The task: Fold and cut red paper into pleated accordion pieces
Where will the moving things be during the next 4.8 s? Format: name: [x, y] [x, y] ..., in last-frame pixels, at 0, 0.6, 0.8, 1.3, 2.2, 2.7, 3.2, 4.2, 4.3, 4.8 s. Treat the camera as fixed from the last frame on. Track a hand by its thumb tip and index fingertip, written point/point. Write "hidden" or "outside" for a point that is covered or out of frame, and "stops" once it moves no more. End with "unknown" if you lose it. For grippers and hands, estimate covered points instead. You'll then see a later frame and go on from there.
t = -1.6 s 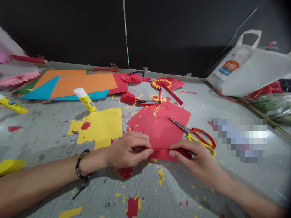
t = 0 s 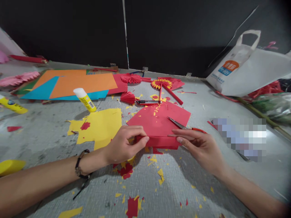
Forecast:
partly pleated red paper: [161, 142] [163, 140] [164, 139] [186, 118] [184, 121] [164, 133] [161, 143] [159, 146] stops
left hand: [148, 137]/[143, 146] [150, 142]/[145, 151] [153, 153]/[149, 157] [154, 158]/[151, 160] [152, 157]/[140, 164] [151, 158]/[151, 162] [150, 159]/[160, 156] [155, 158]/[152, 153] [154, 156]/[152, 155] [156, 154]/[151, 155]
right hand: [176, 138]/[171, 133] [182, 140]/[181, 132] [173, 153]/[166, 139] [192, 131]/[195, 122] [182, 148]/[183, 140] [187, 152]/[182, 148] [175, 151]/[167, 149] [172, 154]/[165, 151] stops

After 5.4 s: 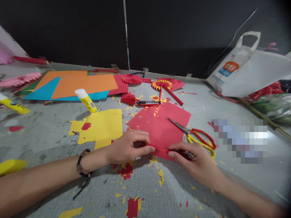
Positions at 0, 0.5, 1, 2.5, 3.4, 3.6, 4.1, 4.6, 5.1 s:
partly pleated red paper: [161, 152] [162, 152] [161, 150] [161, 156] [162, 151] [162, 152] [161, 159] [160, 162] [159, 156]
left hand: [157, 149]/[147, 154] [155, 151]/[155, 146] [153, 146]/[153, 145] [152, 150]/[150, 154] [150, 144]/[147, 149] [151, 145]/[147, 150] [153, 154]/[149, 158] [152, 155]/[149, 160] [151, 151]/[148, 156]
right hand: [169, 152]/[165, 153] [169, 152]/[165, 155] [170, 152]/[167, 152] [167, 153]/[163, 151] [174, 142]/[170, 145] [173, 143]/[170, 142] [171, 149]/[167, 149] [167, 155]/[162, 158] [182, 150]/[167, 135]

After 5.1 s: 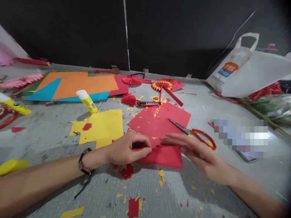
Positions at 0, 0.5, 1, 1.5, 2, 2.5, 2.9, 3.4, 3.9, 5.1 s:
partly pleated red paper: [160, 156] [161, 144] [164, 147] [160, 145] [163, 142] [162, 142] [161, 141] [163, 143] [160, 143] [161, 145]
left hand: [152, 151]/[148, 157] [151, 150]/[163, 141] [153, 170]/[173, 156] [150, 153]/[156, 151] [150, 147]/[158, 146] [151, 147]/[158, 146] [151, 143]/[154, 141] [152, 148]/[160, 145] [152, 149]/[157, 147] [152, 141]/[151, 140]
right hand: [182, 150]/[167, 136] [173, 170]/[168, 140] [183, 148]/[173, 136] [179, 149]/[164, 142] [179, 147]/[170, 141] [175, 149]/[168, 141] [177, 146]/[171, 144] [179, 147]/[168, 143] [173, 146]/[166, 141] [171, 149]/[168, 150]

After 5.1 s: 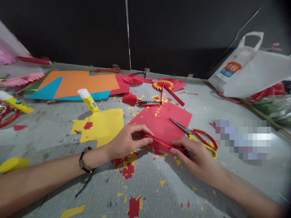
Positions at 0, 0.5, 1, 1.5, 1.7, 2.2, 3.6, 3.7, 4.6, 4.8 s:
partly pleated red paper: [161, 145] [161, 146] [161, 146] [162, 148] [162, 148] [162, 148] [163, 152] [163, 153] [162, 148] [160, 136]
left hand: [153, 141]/[152, 140] [153, 141]/[151, 139] [155, 141]/[148, 143] [155, 145]/[148, 146] [154, 143]/[148, 146] [154, 142]/[149, 146] [153, 145]/[149, 151] [155, 150]/[151, 153] [152, 141]/[148, 150] [148, 131]/[145, 140]
right hand: [172, 149]/[169, 149] [171, 149]/[170, 152] [171, 150]/[170, 152] [171, 148]/[169, 153] [171, 148]/[169, 153] [171, 148]/[171, 152] [171, 149]/[168, 153] [170, 151]/[167, 155] [177, 143]/[169, 136] [188, 144]/[188, 140]

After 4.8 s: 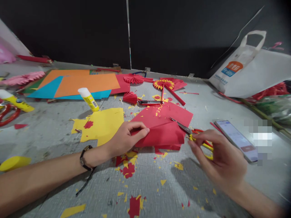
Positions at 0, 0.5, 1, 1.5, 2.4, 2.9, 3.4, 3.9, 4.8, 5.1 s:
partly pleated red paper: [161, 135] [171, 144] [167, 145] [167, 132] [164, 142] [162, 143] [161, 143] [162, 144] [162, 146] [161, 149]
left hand: [149, 131]/[146, 139] [158, 187]/[169, 165] [159, 171]/[163, 163] [156, 164]/[166, 160] [152, 150]/[157, 149] [151, 147]/[156, 148] [154, 149]/[156, 146] [155, 143]/[152, 143] [155, 143]/[154, 144] [153, 139]/[155, 139]
right hand: [188, 144]/[189, 140] [172, 162]/[168, 158] [166, 168]/[166, 161] [176, 149]/[174, 152] [178, 150]/[171, 146] [175, 150]/[168, 149] [176, 148]/[167, 144] [175, 148]/[169, 142] [173, 153]/[167, 149] [172, 152]/[167, 152]

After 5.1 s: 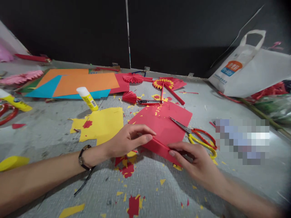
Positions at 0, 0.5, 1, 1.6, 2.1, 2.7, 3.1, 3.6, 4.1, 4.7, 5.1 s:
partly pleated red paper: [161, 148] [160, 149] [161, 151] [160, 153] [159, 155] [159, 155] [159, 160] [159, 157] [160, 155] [158, 140] [163, 147]
left hand: [153, 139]/[154, 138] [152, 138]/[153, 141] [154, 148]/[154, 148] [154, 149]/[151, 152] [155, 152]/[152, 155] [155, 151]/[153, 154] [156, 159]/[158, 159] [158, 153]/[143, 162] [155, 148]/[145, 155] [148, 132]/[145, 139] [156, 170]/[162, 170]
right hand: [171, 152]/[166, 151] [172, 151]/[167, 150] [169, 153]/[166, 153] [169, 154]/[165, 154] [166, 157]/[161, 158] [164, 157]/[161, 158] [165, 159]/[159, 163] [167, 157]/[165, 159] [173, 151]/[164, 145] [191, 141]/[190, 131] [172, 161]/[170, 162]

